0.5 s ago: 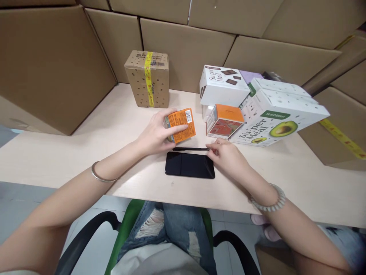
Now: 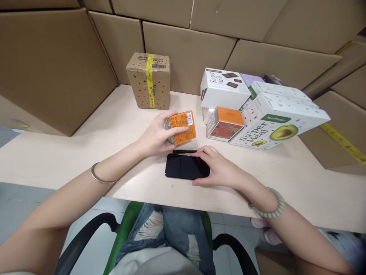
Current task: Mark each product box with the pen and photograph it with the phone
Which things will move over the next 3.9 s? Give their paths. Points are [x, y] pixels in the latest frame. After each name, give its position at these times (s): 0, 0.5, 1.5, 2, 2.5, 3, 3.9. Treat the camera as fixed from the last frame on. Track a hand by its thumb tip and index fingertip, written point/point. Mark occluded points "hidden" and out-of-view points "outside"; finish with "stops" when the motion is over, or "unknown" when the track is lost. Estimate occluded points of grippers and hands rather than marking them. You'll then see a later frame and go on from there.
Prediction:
orange baking soda box: [181, 128] [178, 125] [181, 124] [182, 125] [178, 119] [219, 98] [254, 99]
black smartphone: [188, 167] [194, 160] [222, 143] [222, 143] [187, 169] [183, 172] [185, 174]
left hand: [175, 142]/[187, 128] [178, 139]/[176, 111] [181, 141]/[180, 114] [181, 143]/[181, 115] [179, 140]/[170, 105] [226, 120]/[217, 83] [261, 103]/[250, 76]
right hand: [193, 183]/[187, 156] [197, 172]/[200, 149] [208, 165]/[243, 133] [208, 164]/[239, 135] [194, 183]/[190, 157] [191, 186]/[184, 161] [190, 188]/[183, 161]

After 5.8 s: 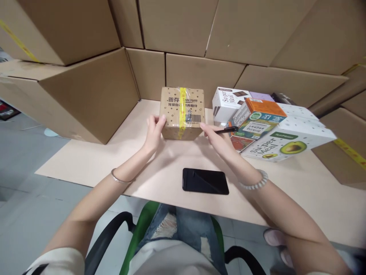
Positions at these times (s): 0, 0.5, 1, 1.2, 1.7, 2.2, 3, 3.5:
black pen: [223, 131] [236, 161] [229, 164] [220, 160] [221, 151] [218, 161] [246, 164] hidden
small dotted cardboard box with yellow tape: [182, 113] [198, 121] [192, 116] [187, 121] [191, 121] [186, 125] [193, 126] [188, 137]
left hand: [163, 114]/[160, 122] [186, 154]/[168, 110] [180, 148]/[165, 109] [172, 132]/[163, 109] [167, 131]/[161, 115] [160, 116]/[168, 119] unknown
right hand: [200, 122]/[209, 138] [217, 142]/[207, 140] [210, 146]/[207, 129] [202, 147]/[205, 128] [202, 144]/[212, 153] [202, 147]/[204, 151] [217, 141]/[212, 138] unknown

